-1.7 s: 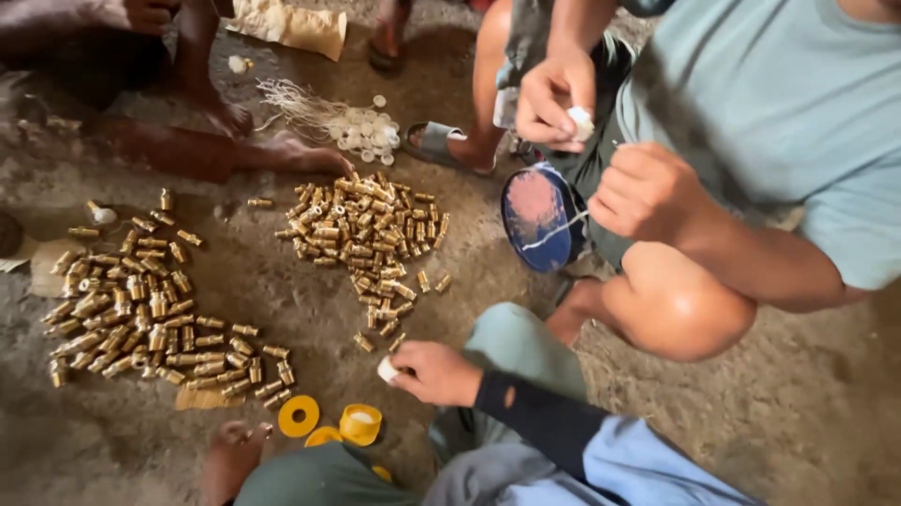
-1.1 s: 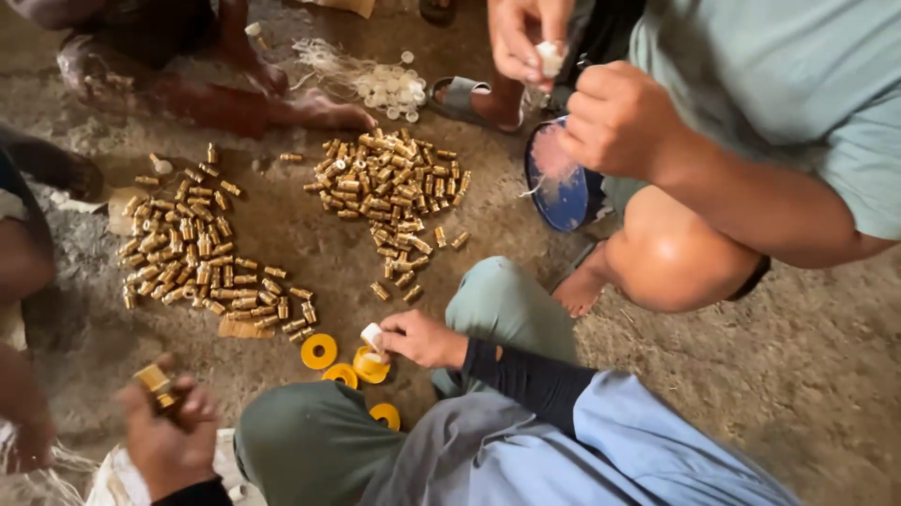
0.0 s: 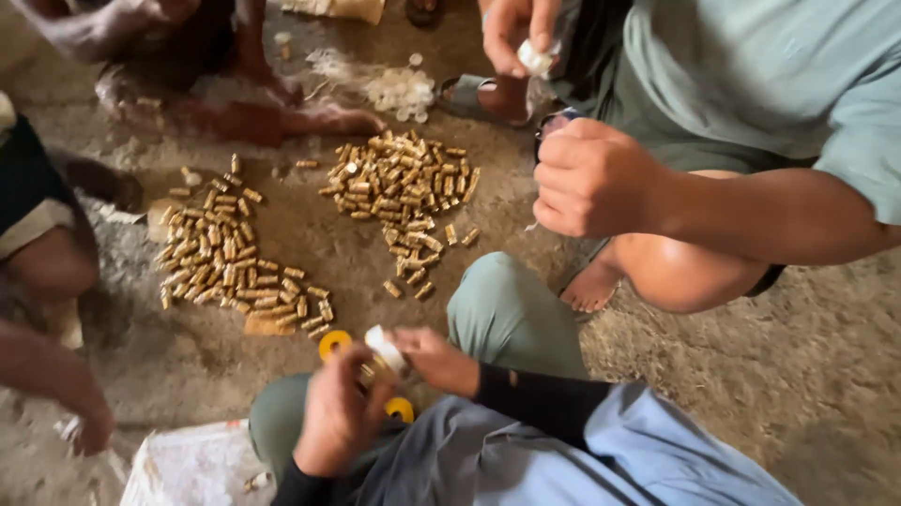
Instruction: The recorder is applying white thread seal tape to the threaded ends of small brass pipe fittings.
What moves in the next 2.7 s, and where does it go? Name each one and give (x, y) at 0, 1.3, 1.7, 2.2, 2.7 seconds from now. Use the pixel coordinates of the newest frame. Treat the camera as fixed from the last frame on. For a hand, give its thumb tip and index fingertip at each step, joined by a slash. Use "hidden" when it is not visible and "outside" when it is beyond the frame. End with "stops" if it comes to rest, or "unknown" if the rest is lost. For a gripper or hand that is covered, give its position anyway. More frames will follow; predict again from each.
white thread seal tape roll: (383, 346) (373, 314) (361, 307) (363, 296) (396, 274)
brass pipe fitting: (369, 371) hidden (372, 339) (368, 334) hidden
left hand: (387, 376)/(363, 352) (360, 332)/(344, 328) (361, 333)/(345, 326) (378, 355)/(362, 322) (236, 453)/(225, 457)
right hand: (389, 341)/(376, 346) (391, 329)/(367, 323) (393, 316)/(372, 320) (373, 302)/(373, 293) (396, 280)/(403, 275)

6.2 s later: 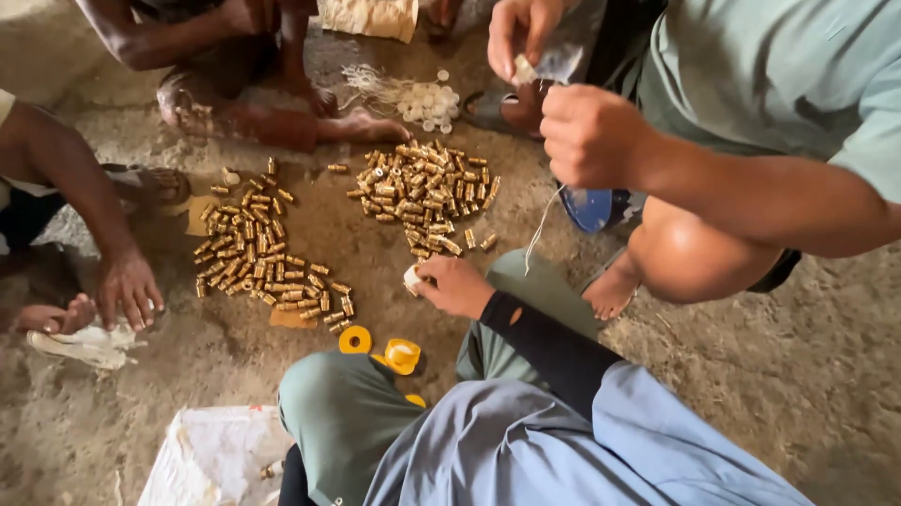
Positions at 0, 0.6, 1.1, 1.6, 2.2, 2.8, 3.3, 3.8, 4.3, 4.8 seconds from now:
white thread seal tape roll: (414, 278) (403, 284) (406, 356) (394, 390) (414, 264) (426, 281) (425, 266) (446, 277) (448, 294) (472, 305)
brass pipe fitting: (339, 326) (339, 326) (339, 326) (339, 326) (339, 326) (343, 324) (288, 266) (440, 289) (453, 306) (429, 292)
right hand: (415, 284)/(416, 277) (404, 298)/(411, 291) (407, 369)/(412, 357) (397, 404)/(401, 393) (419, 276)/(423, 268) (427, 288)/(433, 282) (431, 278)/(425, 281) (460, 299)/(453, 288) (476, 306)/(462, 310) (464, 306)/(452, 306)

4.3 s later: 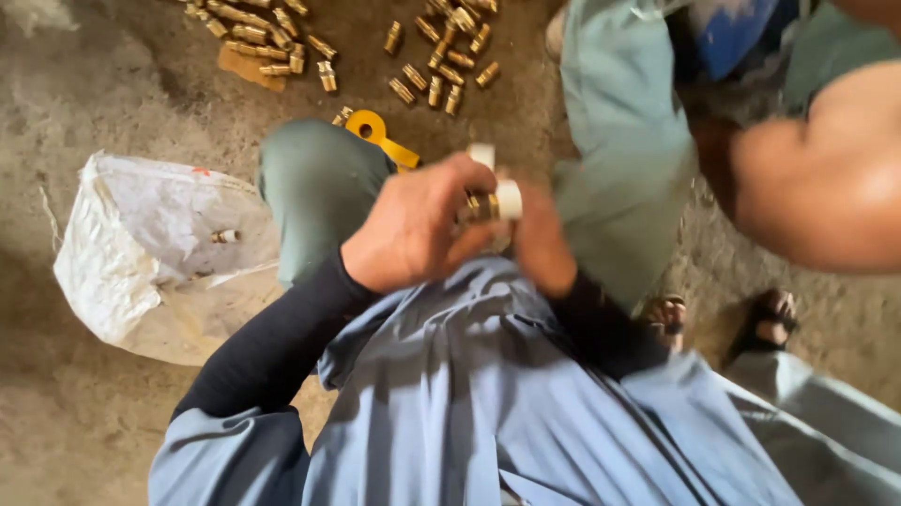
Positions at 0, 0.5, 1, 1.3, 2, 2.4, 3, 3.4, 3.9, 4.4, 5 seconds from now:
white thread seal tape roll: (481, 156) (518, 206) (477, 154) (498, 153) (501, 116) (478, 126) (464, 125) (469, 116) (500, 215) (534, 211) (516, 211)
brass pipe fitting: (493, 202) (463, 165) (471, 192) (471, 194) (276, 93) hidden hidden hidden hidden hidden hidden
brass pipe fitting: (327, 76) (327, 76) (327, 76) (327, 76) (327, 76) (327, 76) (318, 52) (367, 90) (463, 163) (493, 229) (461, 193)
left hand: (501, 225)/(491, 178) (471, 174)/(456, 149) (474, 186)/(454, 164) (478, 190)/(457, 168) (280, 129)/(282, 130) (283, 149)/(273, 145) (325, 60)/(321, 59) (355, 104)/(362, 68) (477, 193)/(473, 142) (497, 232)/(485, 197) (472, 196)/(452, 174)
right hand: (514, 191)/(492, 184) (507, 206)/(487, 191) (499, 203)/(484, 189) (518, 186)/(501, 164) (509, 120)/(512, 109) (481, 131)/(485, 127) (469, 128)/(469, 133) (465, 144)/(460, 128) (503, 218)/(489, 205) (546, 221)/(509, 209) (519, 218)/(493, 187)

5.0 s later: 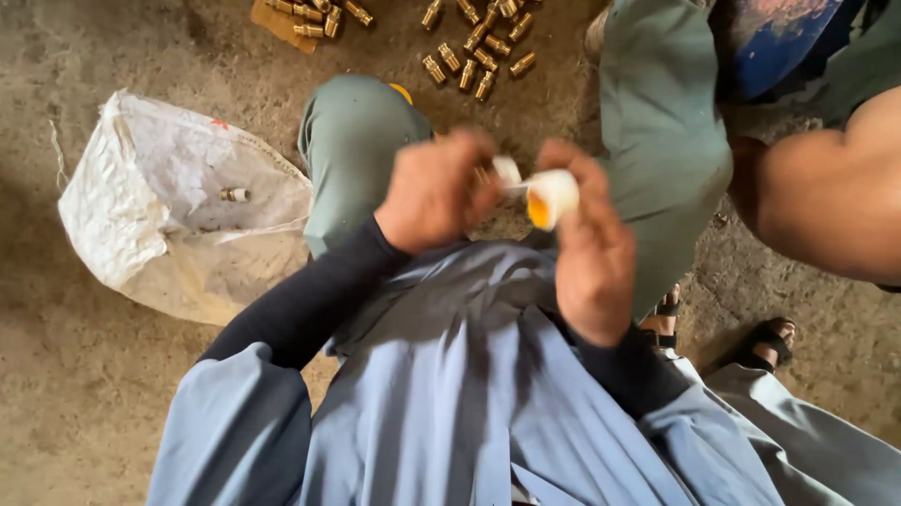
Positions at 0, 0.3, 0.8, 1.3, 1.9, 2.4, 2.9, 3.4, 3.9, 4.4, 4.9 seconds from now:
white thread seal tape roll: (550, 198) (541, 210) (507, 133) (523, 123) (484, 118) (472, 109) (494, 144) (506, 244) (526, 177) (506, 220) (503, 151)
brass pipe fitting: (497, 174) (489, 166) (502, 198) hidden hidden hidden hidden hidden hidden hidden hidden
brass pipe fitting: (364, 91) (364, 91) (364, 91) (364, 91) (316, 62) (254, 23) (474, 164) (490, 186) (504, 223) (482, 166) (483, 195)
left hand: (505, 180)/(488, 155) (499, 168)/(479, 145) (495, 226)/(504, 188) (246, 174)/(245, 174) (381, 100)/(373, 87) (258, 47)/(264, 28) (482, 186)/(488, 131) (499, 216)/(491, 179) (506, 220)/(494, 197) (494, 178)/(478, 157) (487, 224)/(498, 173)
right hand: (554, 205)/(529, 172) (550, 213)/(518, 191) (522, 145)/(520, 132) (521, 136)/(525, 134) (484, 126)/(485, 124) (482, 112)/(469, 117) (493, 184)/(488, 163) (527, 246)/(503, 238) (544, 220)/(525, 199) (518, 228)/(499, 217) (514, 171)/(506, 160)

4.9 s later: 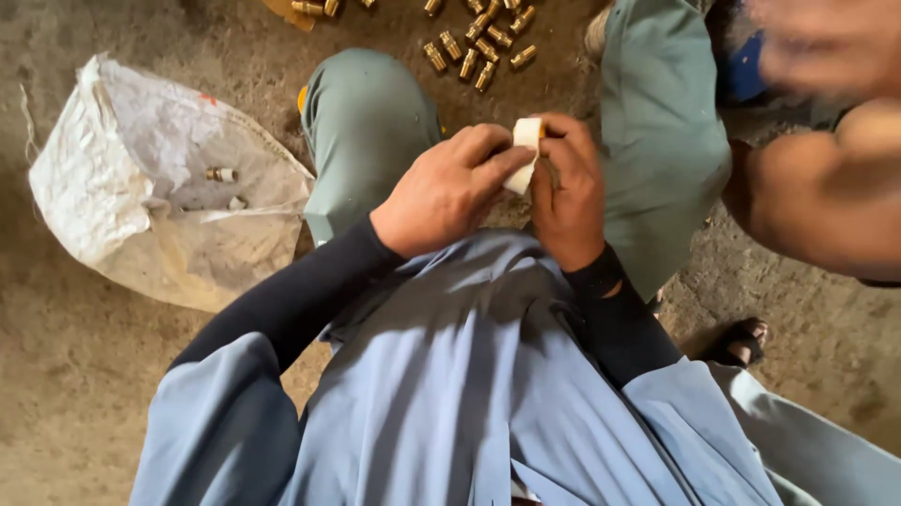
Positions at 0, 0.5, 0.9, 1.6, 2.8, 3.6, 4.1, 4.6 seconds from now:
white thread seal tape roll: (528, 135) (527, 121) (500, 113) (499, 84) (499, 221) (538, 171) (516, 117) (525, 126)
brass pipe fitting: (307, 7) (307, 7) (307, 7) outside (508, 163) (498, 173) (511, 187) hidden
left hand: (511, 206)/(529, 154) (264, 102)/(261, 98) (309, 48)/(290, 12) outside (516, 175)/(503, 147) (507, 180)/(492, 147) (500, 214)/(521, 171) (244, 128)/(241, 129)
right hand: (538, 156)/(530, 144) (530, 130)/(533, 127) (503, 120)/(503, 118) (502, 103)/(494, 97) (528, 219)/(507, 208) (544, 196)/(522, 170) (529, 130)/(524, 119) (521, 135)/(523, 133)

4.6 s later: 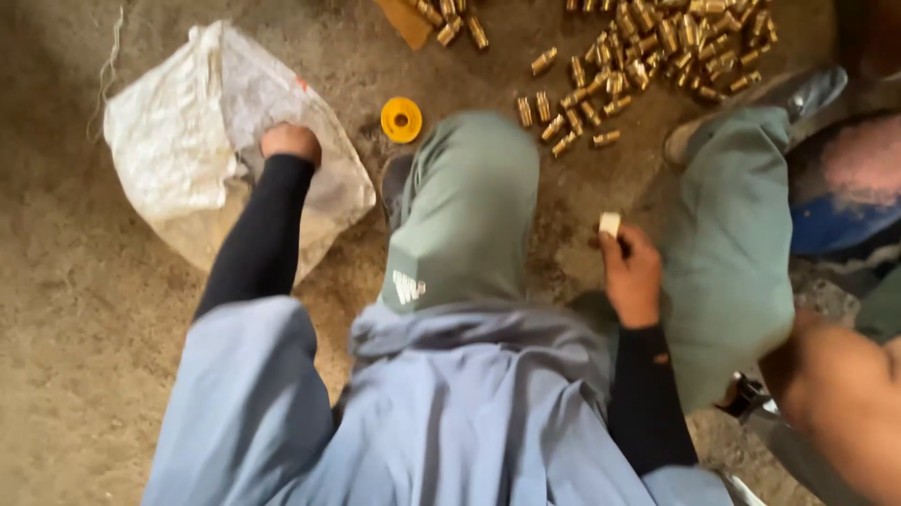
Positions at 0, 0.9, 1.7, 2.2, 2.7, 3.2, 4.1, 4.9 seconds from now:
white thread seal tape roll: (610, 225) (580, 205) (629, 254) (613, 317) (659, 305) (606, 328) (634, 221) (587, 201)
brass pipe fitting: (449, 31) (415, 66) (643, 301) (653, 291) (632, 335) (623, 285) (558, 193) hidden
left hand: (329, 122)/(325, 121) (421, 72)/(416, 56) (626, 316)/(660, 281) (628, 314)/(645, 285) (621, 329)/(627, 301) (620, 287)/(617, 261) (521, 213)/(543, 188) (482, 29)/(482, 18)
right hand: (604, 233)/(604, 229) (582, 215)/(580, 214) (613, 289)/(615, 273) (635, 330)/(607, 312) (667, 339)/(637, 313) (622, 342)/(609, 316) (628, 236)/(633, 227) (589, 211)/(586, 205)

